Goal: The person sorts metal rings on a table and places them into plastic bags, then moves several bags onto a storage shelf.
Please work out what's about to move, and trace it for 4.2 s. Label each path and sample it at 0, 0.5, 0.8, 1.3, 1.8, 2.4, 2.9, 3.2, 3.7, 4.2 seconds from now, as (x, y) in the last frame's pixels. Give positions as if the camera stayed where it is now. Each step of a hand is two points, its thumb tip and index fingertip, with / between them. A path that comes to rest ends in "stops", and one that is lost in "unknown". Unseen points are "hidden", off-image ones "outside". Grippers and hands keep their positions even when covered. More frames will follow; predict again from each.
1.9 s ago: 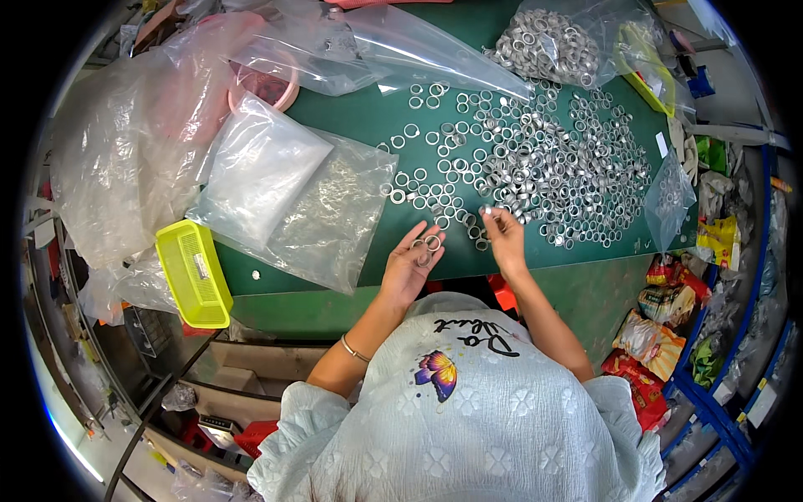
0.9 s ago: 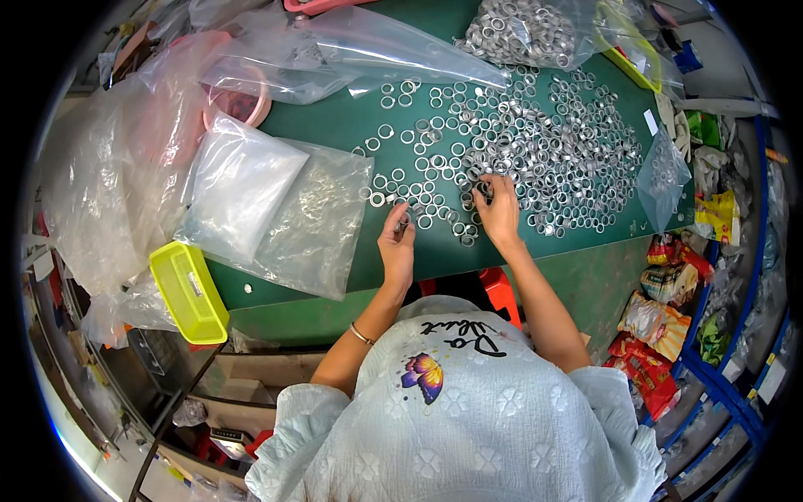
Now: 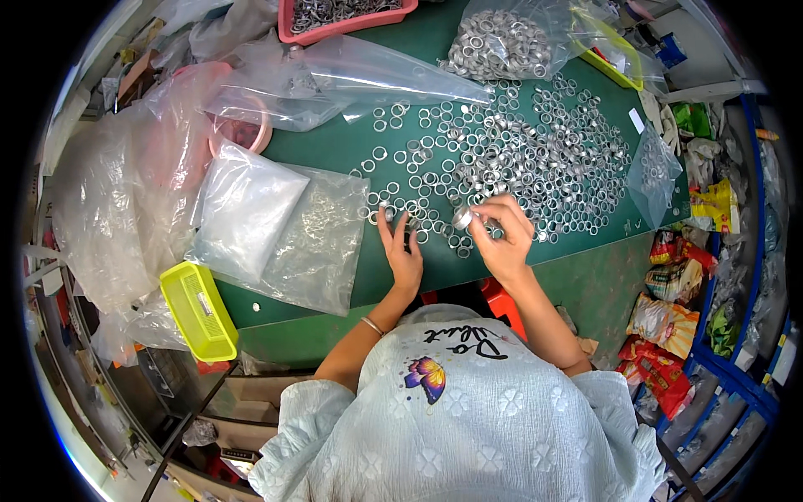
clear bag filled with metal rings: (502, 44) (502, 44) (502, 44) (502, 44) (502, 44) (502, 44) (502, 44) (488, 51) (511, 50) (563, 100)
silver metal ring: (463, 217) (480, 219) (473, 226) (491, 272) (490, 271) (596, 98) hidden hidden hidden hidden
left hand: (413, 234)/(409, 213) (430, 226)/(433, 206) (442, 228)/(442, 207) (469, 275)/(478, 257) (471, 275)/(492, 272) (475, 219)/(487, 210) (545, 23)/(482, 8) (531, 5)/outside (571, 62)/(585, 48) (498, 155)/(500, 151)
right hand: (471, 216)/(475, 211) (471, 232)/(467, 205) (477, 234)/(466, 209) (482, 283)/(492, 254) (481, 292)/(496, 280) (597, 98)/(589, 104) (594, 40)/(607, 25) (498, 47)/(524, 10) (534, 30)/(531, 25) (649, 81)/(634, 70)

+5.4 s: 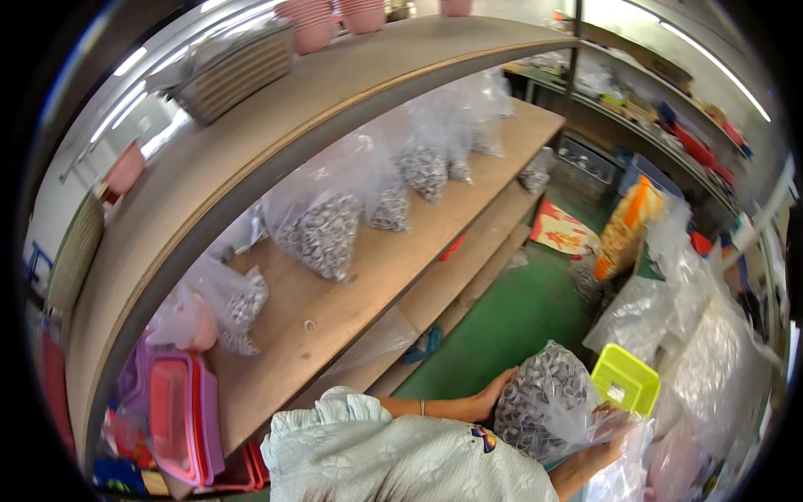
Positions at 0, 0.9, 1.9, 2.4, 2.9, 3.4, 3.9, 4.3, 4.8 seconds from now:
clear bag filled with metal rings: (552, 404) (339, 297) (342, 297) (328, 319) (337, 240) stops
silver metal ring: (309, 326) hidden (280, 345) (286, 350) (283, 328) (325, 245) hidden hidden hidden
left hand: (516, 369)/(535, 378) (288, 323)/(304, 302) (285, 353)/(267, 342) (291, 356)/(278, 348) (286, 336)/(268, 325) (315, 279)/(282, 254) (340, 289)/(316, 274) (356, 380)/(330, 382) (415, 489)/outside
right hand: (624, 424)/(610, 417) (342, 193)/(329, 183) (303, 187)/(293, 185) (282, 207)/(279, 208) (281, 217)/(287, 214) (313, 245)/(320, 252) (361, 148)/(359, 140) (307, 280)/(283, 252) outside

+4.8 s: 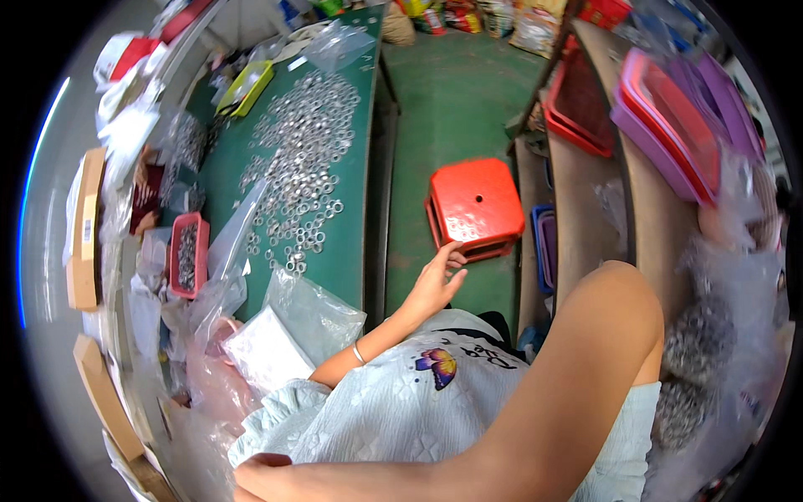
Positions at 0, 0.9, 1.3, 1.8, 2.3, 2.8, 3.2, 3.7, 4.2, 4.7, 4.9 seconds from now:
empty clear plastic bag: (238, 228) (238, 228) (238, 228) (234, 241) (230, 221) (261, 223) (287, 211) (262, 272) (273, 358) (286, 356) (286, 356)
red plastic stool: (476, 207) (476, 207) (476, 207) (499, 244) (506, 240) hidden hidden hidden hidden hidden hidden
left hand: (466, 275)/(461, 243) (362, 261)/(344, 260) (396, 295)/(392, 291) (484, 253)/(497, 259) (463, 252)/(474, 253) (429, 264)/(438, 263) (397, 253)/(398, 252) (283, 272)/(272, 282) (271, 376)/(262, 405) (329, 227)/(302, 241) (324, 219)/(299, 232)
right hand: outside/(301, 498) (368, 199)/(362, 191) (340, 181)/(323, 166) (265, 204)/(245, 206) (228, 188)/(234, 192) (251, 179)/(254, 183) (269, 156)/(268, 161) (318, 198)/(300, 204) (356, 175)/(330, 176) (340, 166)/(316, 160) (333, 165)/(312, 159)

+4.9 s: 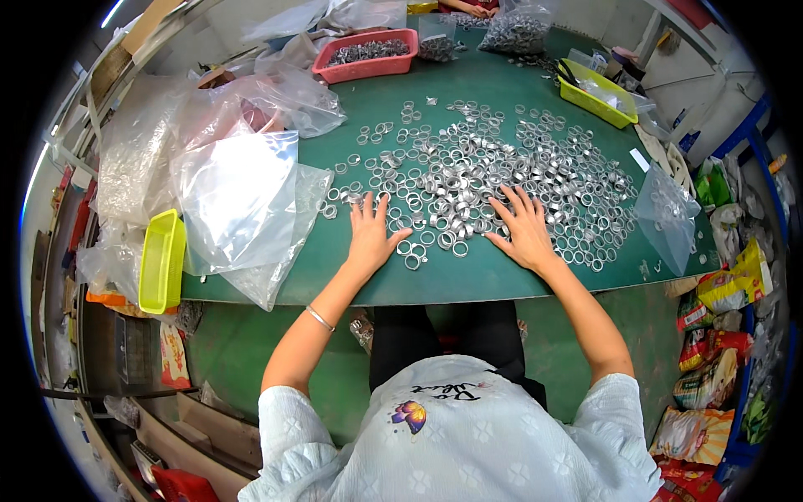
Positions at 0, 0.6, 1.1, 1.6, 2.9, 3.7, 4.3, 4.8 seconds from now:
silver metal ring: hidden hidden (475, 198) (466, 228) hidden hidden hidden hidden
pile of silver metal rings: (496, 182) (500, 186) (376, 220) stops
left hand: (407, 232)/(384, 197) (431, 247)/(411, 213) (463, 235)/(449, 203) (453, 234)/(454, 222) unknown
right hand: (489, 236)/(495, 202) (473, 174)/(473, 162) (483, 203)/(475, 195) (472, 231)/(469, 221) (422, 252)/(423, 244) (422, 252)/(423, 244) (428, 253)/(427, 246) (421, 267)/(417, 263)

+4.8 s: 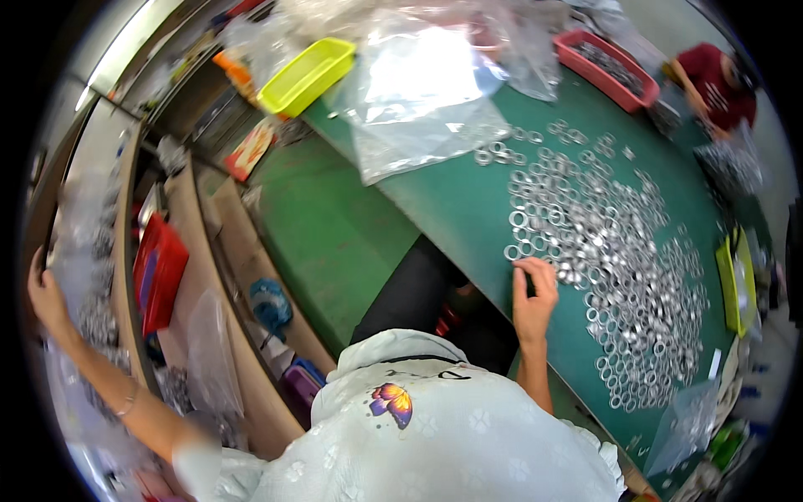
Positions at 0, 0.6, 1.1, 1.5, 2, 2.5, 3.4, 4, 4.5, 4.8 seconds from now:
clear pack of folded plastic bags: (424, 110) (424, 110) (414, 102) (441, 105) stops
silver metal ring: hidden hidden hidden hidden hidden hidden (598, 194) (601, 221) (575, 286) (603, 334)
silver metal ring: hidden hidden hidden hidden (486, 141) (486, 141) (483, 142) (482, 143) (525, 179) hidden
pile of silver metal rings: (609, 257) (609, 257) (609, 257) (619, 263) (627, 260) (629, 262) (614, 270) stops
left hand: (60, 247)/(55, 221) (501, 179)/(495, 152) (438, 133)/(436, 116) (487, 164)/(502, 152) (539, 205)/(547, 188) (539, 161)/(542, 141) (478, 155)/(490, 138) (469, 150)/(483, 140) (520, 191)/(526, 175) (530, 256)/(553, 206)
right hand: (522, 272)/(523, 267) (534, 314)/(542, 294) (534, 283)/(543, 260) (595, 278)/(612, 260) (577, 194)/(582, 186) (576, 182)/(576, 180) (600, 198)/(599, 198) (598, 229)/(601, 217) (568, 290)/(572, 297) (600, 331)/(604, 341)

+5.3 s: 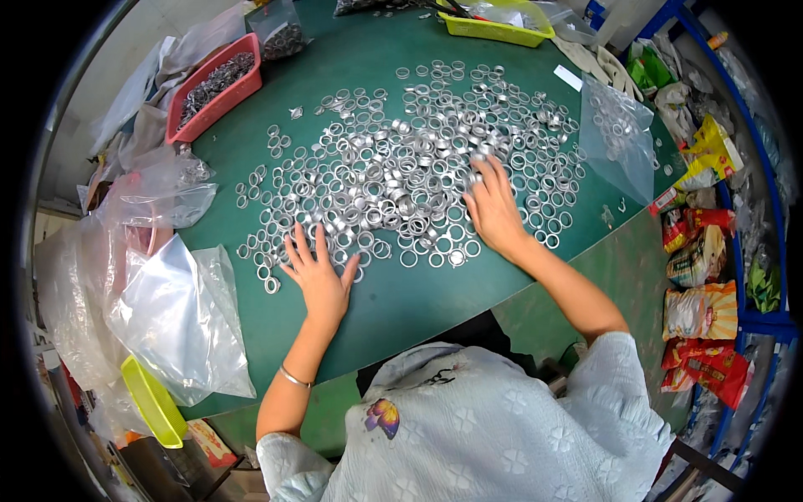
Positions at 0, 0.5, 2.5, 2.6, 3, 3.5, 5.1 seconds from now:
silver metal ring: hidden hidden (443, 249) (434, 251) (287, 346) outside outside
pile of silver metal rings: (408, 169) (400, 162) (384, 153) stops
left hand: (354, 259)/(319, 227) (354, 231)/(321, 205) (449, 258)/(447, 251) (439, 258)/(436, 252) (295, 343)/(275, 337) outside outside
right hand: (467, 196)/(476, 190) (475, 142)/(478, 142) (542, 147)/(538, 146) (527, 155)/(524, 154) (406, 290)/(402, 285) (346, 340)/(342, 335) (331, 350)/(328, 341)

